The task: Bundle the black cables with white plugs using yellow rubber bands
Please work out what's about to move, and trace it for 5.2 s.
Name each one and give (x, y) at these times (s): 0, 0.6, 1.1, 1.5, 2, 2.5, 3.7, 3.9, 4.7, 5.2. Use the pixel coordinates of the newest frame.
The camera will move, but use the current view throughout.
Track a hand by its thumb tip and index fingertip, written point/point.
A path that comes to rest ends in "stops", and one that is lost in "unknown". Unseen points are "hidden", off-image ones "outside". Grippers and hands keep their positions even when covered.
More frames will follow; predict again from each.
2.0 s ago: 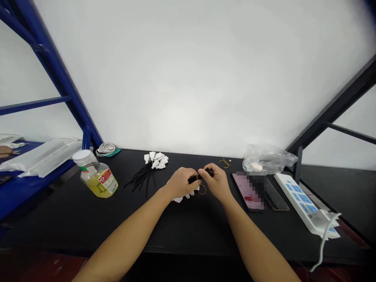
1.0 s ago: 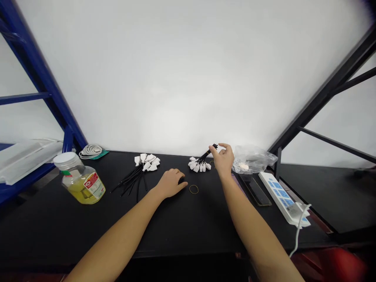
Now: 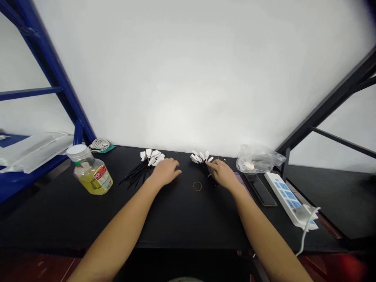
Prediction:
bunch of black cables with white plugs: (144, 166) (153, 164) (195, 166) (199, 170) (198, 170) (194, 175) (194, 175) (194, 176) (196, 178) (193, 176)
left hand: (179, 170)/(178, 167) (154, 159)/(153, 158) (193, 171)/(193, 177) (158, 166)/(157, 167) (175, 165)/(179, 168) (193, 173)/(190, 181) (190, 166)/(187, 168) (195, 173)/(191, 175) (155, 161)/(154, 157) (191, 176)/(189, 180)
right hand: (213, 168)/(205, 162) (198, 184)/(194, 185) (195, 173)/(193, 166) (198, 171)/(196, 172) (195, 173)/(193, 173) (193, 175)/(191, 170) (193, 175)/(192, 174) (193, 174)/(196, 179) (194, 175)/(201, 181) (193, 175)/(195, 179)

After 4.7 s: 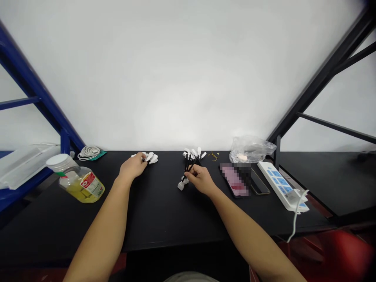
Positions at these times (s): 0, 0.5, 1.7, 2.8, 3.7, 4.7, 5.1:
left hand: (147, 163)/(146, 159) (183, 174)/(182, 178) (185, 182)/(187, 182) (190, 180)/(188, 179) (147, 155)/(152, 155) (162, 153)/(165, 152) (184, 172)/(185, 172)
right hand: (185, 172)/(192, 177) (184, 173)/(187, 176) (182, 176)/(184, 177) (184, 173)/(183, 174) (185, 172)/(185, 174) (185, 172)/(183, 169) (186, 172)/(184, 174)

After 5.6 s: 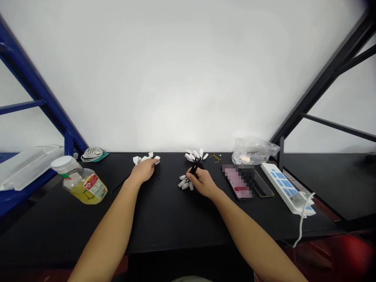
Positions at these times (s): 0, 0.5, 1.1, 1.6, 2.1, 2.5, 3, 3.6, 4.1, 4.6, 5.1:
left hand: (152, 167)/(158, 161) (168, 157)/(169, 156) (163, 160)/(162, 161) (162, 167)/(165, 167) (189, 176)/(187, 182) (153, 167)/(151, 165) (176, 172)/(180, 174) (188, 172)/(186, 171) (144, 169)/(143, 166) (184, 175)/(184, 176) (142, 164)/(138, 163)
right hand: (188, 174)/(188, 177) (188, 175)/(186, 169) (185, 177)/(185, 182) (186, 178)/(184, 180) (186, 177)/(183, 177) (187, 175)/(186, 178) (186, 177)/(184, 173) (186, 177)/(184, 179) (186, 178)/(185, 178) (185, 178)/(180, 172) (186, 177)/(184, 176)

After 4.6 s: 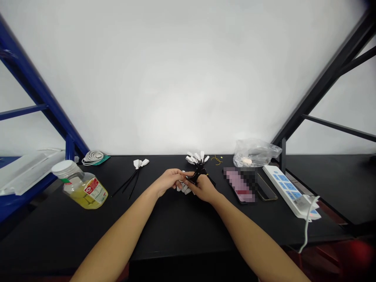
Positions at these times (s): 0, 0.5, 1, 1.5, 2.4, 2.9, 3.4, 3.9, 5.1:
left hand: (185, 178)/(186, 178) (143, 167)/(139, 165) (151, 163)/(153, 164) (189, 176)/(191, 177) (148, 171)/(154, 168) (155, 170)/(157, 172) (181, 167)/(179, 167) (166, 171)/(170, 169) (186, 178)/(186, 169)
right hand: (186, 181)/(181, 175) (187, 180)/(185, 179) (187, 181)/(184, 179) (187, 181)/(183, 175) (190, 176)/(188, 176) (189, 177)/(187, 177) (188, 177)/(186, 174) (189, 178)/(187, 177) (187, 174)/(188, 171)

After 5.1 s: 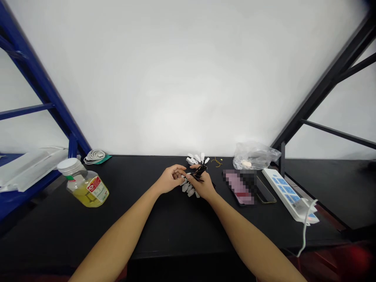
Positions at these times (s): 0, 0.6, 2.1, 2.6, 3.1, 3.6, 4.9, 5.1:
bunch of black cables with white plugs: (193, 179) (185, 175) (184, 177) (183, 177) (181, 179) (175, 177) (181, 180) (183, 180)
yellow rubber band: hidden hidden (206, 187) (206, 187) (206, 187) (205, 187) (192, 170) (194, 172)
left hand: (186, 179)/(187, 170) (185, 179)/(185, 165) (188, 182)/(191, 175) (187, 178)/(190, 172) (189, 174)/(190, 172) (183, 165)/(183, 166) (190, 173)/(185, 177) (192, 176)/(188, 178)
right hand: (188, 175)/(189, 172) (179, 169)/(179, 166) (176, 160)/(180, 163) (176, 154)/(179, 164) (174, 162)/(168, 167) (208, 183)/(200, 183) (201, 172)/(204, 169) (202, 172)/(207, 171)

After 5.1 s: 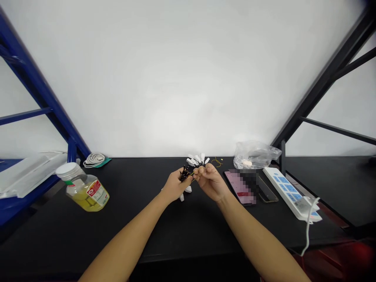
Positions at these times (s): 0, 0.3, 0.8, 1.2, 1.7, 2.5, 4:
yellow rubber band: (193, 173) (195, 171) (190, 175) (187, 177) (184, 181) (195, 175) (195, 174)
left hand: (192, 177)/(188, 179) (197, 187)/(195, 185) (195, 179)/(192, 178) (186, 172)/(182, 174) (183, 167)/(181, 173) (197, 182)/(200, 179) (198, 181)/(197, 184)
right hand: (202, 172)/(207, 172) (197, 171)/(199, 161) (174, 203)/(173, 192) (189, 175)/(194, 181) (188, 181)/(188, 185) (187, 186)/(190, 171) (207, 167)/(200, 158)

